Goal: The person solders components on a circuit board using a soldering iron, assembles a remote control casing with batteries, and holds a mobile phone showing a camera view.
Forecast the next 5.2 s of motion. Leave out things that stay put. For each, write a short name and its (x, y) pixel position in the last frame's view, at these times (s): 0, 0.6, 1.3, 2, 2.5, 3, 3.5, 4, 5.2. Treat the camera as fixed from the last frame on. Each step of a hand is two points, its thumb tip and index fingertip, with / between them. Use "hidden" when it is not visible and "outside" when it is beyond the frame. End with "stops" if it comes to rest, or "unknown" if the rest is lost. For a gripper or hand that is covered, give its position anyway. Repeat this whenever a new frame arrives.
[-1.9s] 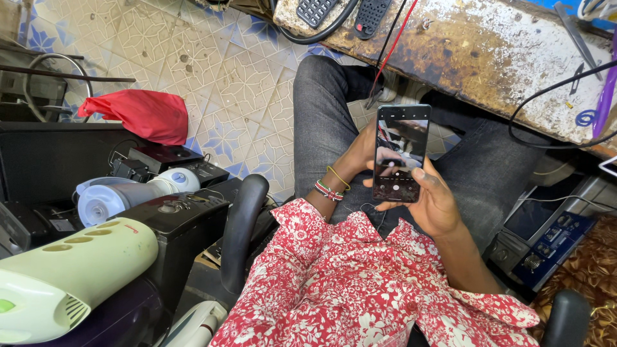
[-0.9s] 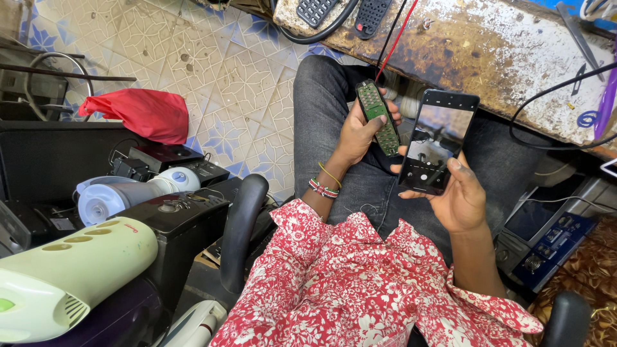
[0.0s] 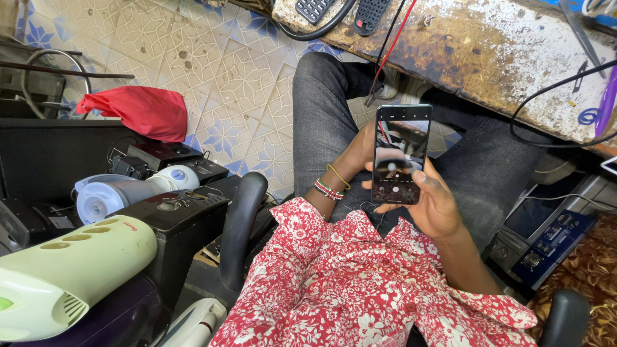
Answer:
light blue smartphone: (400, 155) (400, 153) (399, 152) (402, 156) (409, 158) (478, 67) (486, 37) (483, 38) (482, 44)
opened remote control with green circuit board: hidden hidden hidden hidden hidden (388, 121) (387, 116) (385, 113) (407, 144)
left hand: (402, 153)/(402, 125) (405, 156)/(403, 135) (400, 156)/(406, 137) (402, 152)/(404, 137) (399, 151)/(402, 117) (395, 129)/(403, 107) (390, 125)/(398, 106) (391, 121)/(395, 103) (420, 148)/(424, 102)
right hand: (415, 174)/(394, 148) (414, 171)/(392, 147) (415, 171)/(393, 147) (416, 172)/(395, 149) (424, 168)/(404, 144) (494, 72)/(507, 59) (471, 88)/(515, 57) (477, 92)/(503, 66) (420, 179)/(403, 192)

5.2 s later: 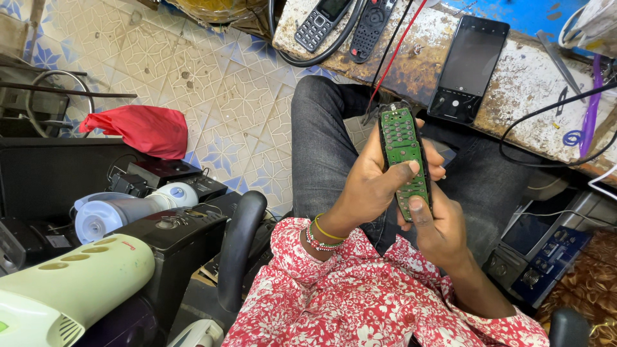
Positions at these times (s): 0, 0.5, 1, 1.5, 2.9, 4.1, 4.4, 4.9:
opened remote control with green circuit board: (405, 162) (402, 163) (408, 164) (407, 165) (426, 197) (421, 188) stops
left hand: (417, 167)/(420, 123) (416, 160)/(416, 127) (426, 163)/(428, 127) (422, 167)/(429, 138) (446, 227)/(464, 181) (445, 212)/(456, 180) (438, 216)/(455, 173) (445, 203)/(454, 178)
right hand: (418, 196)/(402, 209) (411, 198)/(398, 205) (415, 197)/(400, 211) (414, 199)/(402, 210) (430, 251)/(422, 195) (426, 242)/(409, 209) (426, 238)/(415, 195) (424, 238)/(420, 191)

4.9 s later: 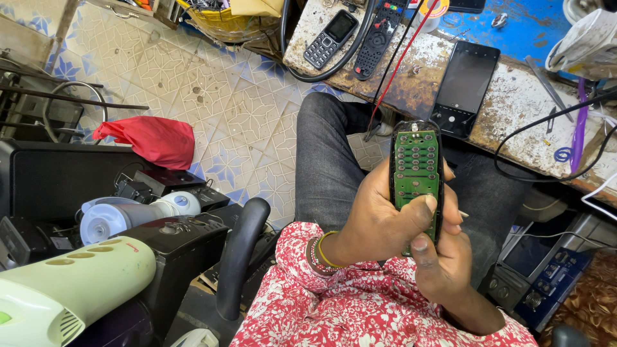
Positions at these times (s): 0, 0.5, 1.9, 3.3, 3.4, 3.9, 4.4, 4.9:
light blue smartphone: (466, 89) (466, 89) (465, 81) (483, 149) (478, 161) (427, 164) (378, 178) (377, 172)
opened remote control with green circuit board: (416, 188) (421, 187) (386, 147) (386, 146) (385, 146) (382, 144) hidden hidden
left hand: (439, 197)/(447, 177) (423, 189)/(448, 167) (392, 149)/(395, 142) (390, 151)/(394, 144) (391, 150)/(394, 143) (386, 146)/(390, 140) (381, 166)/(384, 158) (356, 192)/(356, 183)
right hand: (421, 238)/(418, 196) (424, 235)/(407, 205) (408, 134)/(481, 98) (438, 208)/(450, 149) (443, 223)/(444, 156) (460, 204)/(426, 152) (401, 197)/(379, 165) (404, 195)/(380, 168)

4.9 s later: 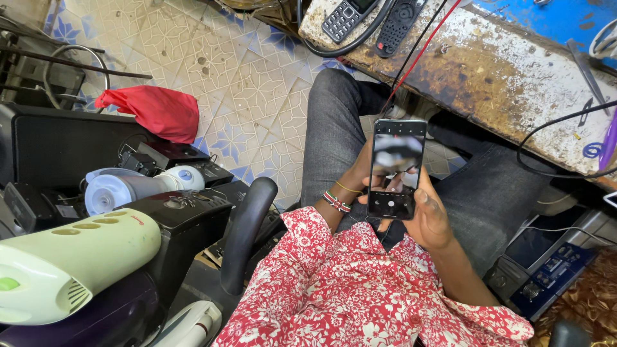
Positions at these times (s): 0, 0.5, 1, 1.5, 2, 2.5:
light blue smartphone: (396, 170) (400, 170) (404, 175) (405, 174) (405, 173) (504, 80)
left hand: (364, 181)/(364, 172) (359, 186)/(359, 172) (361, 191)/(360, 172) (399, 168)/(397, 143) (408, 166)/(406, 135) (401, 139)/(404, 126)
right hand: (420, 193)/(395, 161) (428, 195)/(399, 161) (434, 206)/(406, 159) (434, 202)/(407, 160) (431, 197)/(405, 161) (528, 78)/(536, 71)

